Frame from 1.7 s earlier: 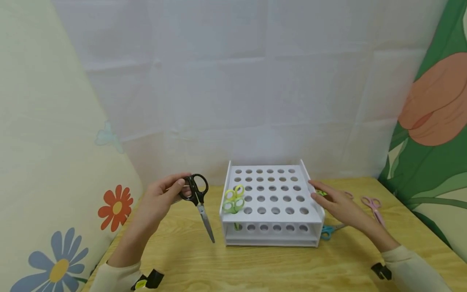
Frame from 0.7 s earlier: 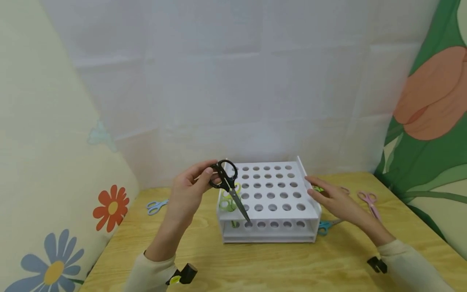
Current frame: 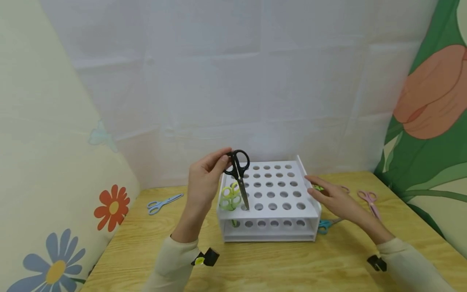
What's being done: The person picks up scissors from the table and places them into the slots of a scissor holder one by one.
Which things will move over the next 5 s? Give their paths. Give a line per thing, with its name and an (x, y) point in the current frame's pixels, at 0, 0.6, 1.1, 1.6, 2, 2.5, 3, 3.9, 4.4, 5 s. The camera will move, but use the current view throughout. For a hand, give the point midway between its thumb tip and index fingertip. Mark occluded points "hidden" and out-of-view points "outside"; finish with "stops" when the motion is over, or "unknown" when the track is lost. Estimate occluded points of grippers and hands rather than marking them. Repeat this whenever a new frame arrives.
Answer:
black-handled scissors: (239, 177) (241, 182) (242, 193) (242, 197) (243, 198) (241, 196) (246, 200) stops
left hand: (221, 153) (227, 162) (230, 177) (231, 186) (233, 188) (230, 185) (235, 189) (236, 193) (232, 189) (218, 180)

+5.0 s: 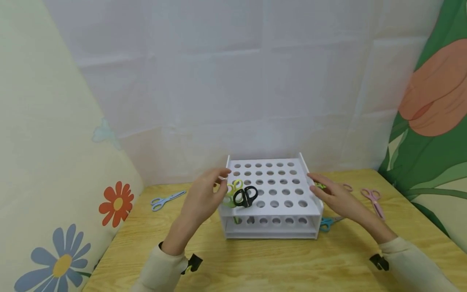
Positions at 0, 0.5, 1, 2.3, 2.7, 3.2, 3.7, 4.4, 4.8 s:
left hand: (220, 177) (211, 176) (187, 178) (154, 198) (151, 203) (152, 209) (152, 204) (156, 203) (155, 196)

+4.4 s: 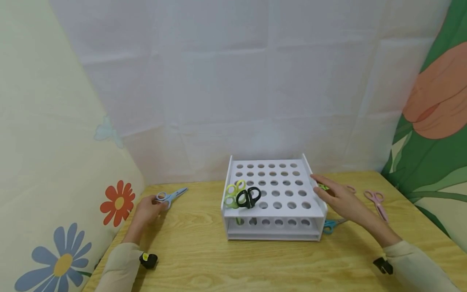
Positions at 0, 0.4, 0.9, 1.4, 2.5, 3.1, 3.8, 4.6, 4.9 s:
small light blue scissors: (171, 197) (169, 193) (169, 193) (167, 192) (167, 191) (173, 179) (186, 169) (219, 168) (238, 171)
left hand: (157, 203) (156, 195) (153, 192) (153, 188) (157, 183) (163, 172) (172, 165) (207, 164) (225, 165)

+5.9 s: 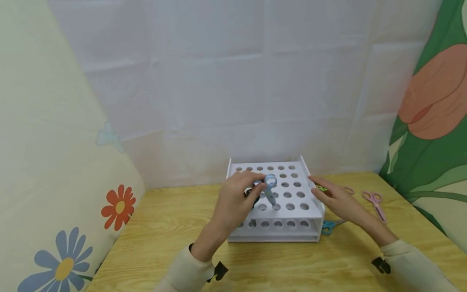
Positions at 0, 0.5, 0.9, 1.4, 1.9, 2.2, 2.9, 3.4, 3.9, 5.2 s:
small light blue scissors: (269, 191) (275, 197) (280, 198) (282, 201) (279, 201) (279, 202) (276, 204) stops
left hand: (258, 183) (269, 193) (274, 197) (274, 201) (271, 197) (271, 198) (266, 193) (225, 166) (217, 170) (219, 175)

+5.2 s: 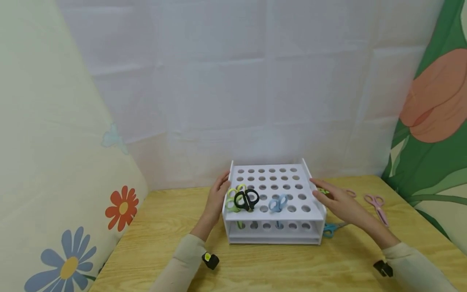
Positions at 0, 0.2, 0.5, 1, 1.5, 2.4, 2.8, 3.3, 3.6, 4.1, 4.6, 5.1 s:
large green and gray scissors: (323, 191) (323, 191) (323, 191) (323, 191) (323, 191) (323, 191) (323, 191) (341, 208) stops
right hand: (304, 185) (304, 185) (305, 186) (313, 185) (318, 190) (329, 198) (329, 198) (320, 194) (321, 200) (324, 199) stops

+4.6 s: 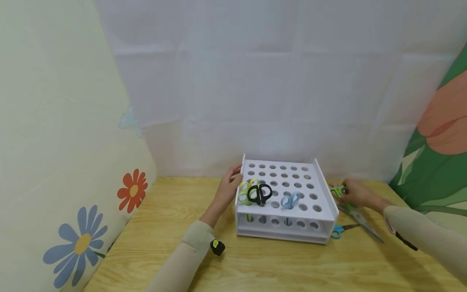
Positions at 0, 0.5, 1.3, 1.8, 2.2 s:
large green and gray scissors: (352, 208) (352, 211) (360, 197) (368, 174) (361, 153)
right hand: (333, 196) (330, 197) (341, 186) (354, 161) (352, 142)

